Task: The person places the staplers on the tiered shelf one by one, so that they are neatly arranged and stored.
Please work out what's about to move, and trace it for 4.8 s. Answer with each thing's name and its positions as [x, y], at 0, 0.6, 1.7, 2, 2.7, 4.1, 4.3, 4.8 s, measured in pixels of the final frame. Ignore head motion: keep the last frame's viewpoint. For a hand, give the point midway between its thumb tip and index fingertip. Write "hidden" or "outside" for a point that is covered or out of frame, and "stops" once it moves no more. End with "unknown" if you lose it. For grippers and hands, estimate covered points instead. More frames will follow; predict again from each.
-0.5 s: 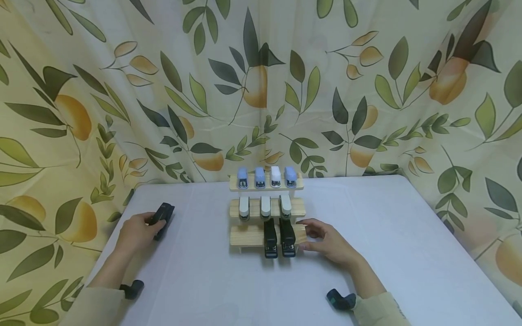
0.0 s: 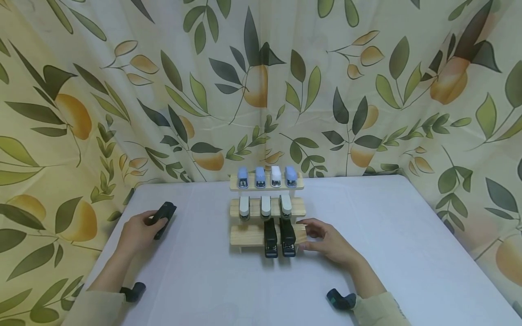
black stapler: [163, 219] [164, 220] [173, 226] [178, 228] [196, 236] [228, 248] [231, 248] [236, 248]
left hand: [172, 216] [177, 209] [188, 213] [192, 215] [211, 223] [244, 235] [248, 236] [254, 235]

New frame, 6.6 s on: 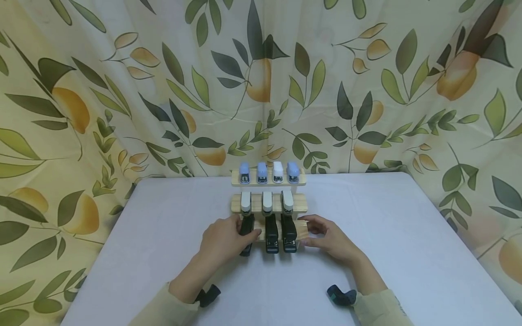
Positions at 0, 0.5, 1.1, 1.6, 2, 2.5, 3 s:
left hand: [260, 234] [257, 231] [257, 235] [255, 232] [247, 230] [241, 229] [234, 225]
right hand: [309, 230] [309, 230] [309, 230] [309, 230] [309, 230] [313, 222] [315, 216]

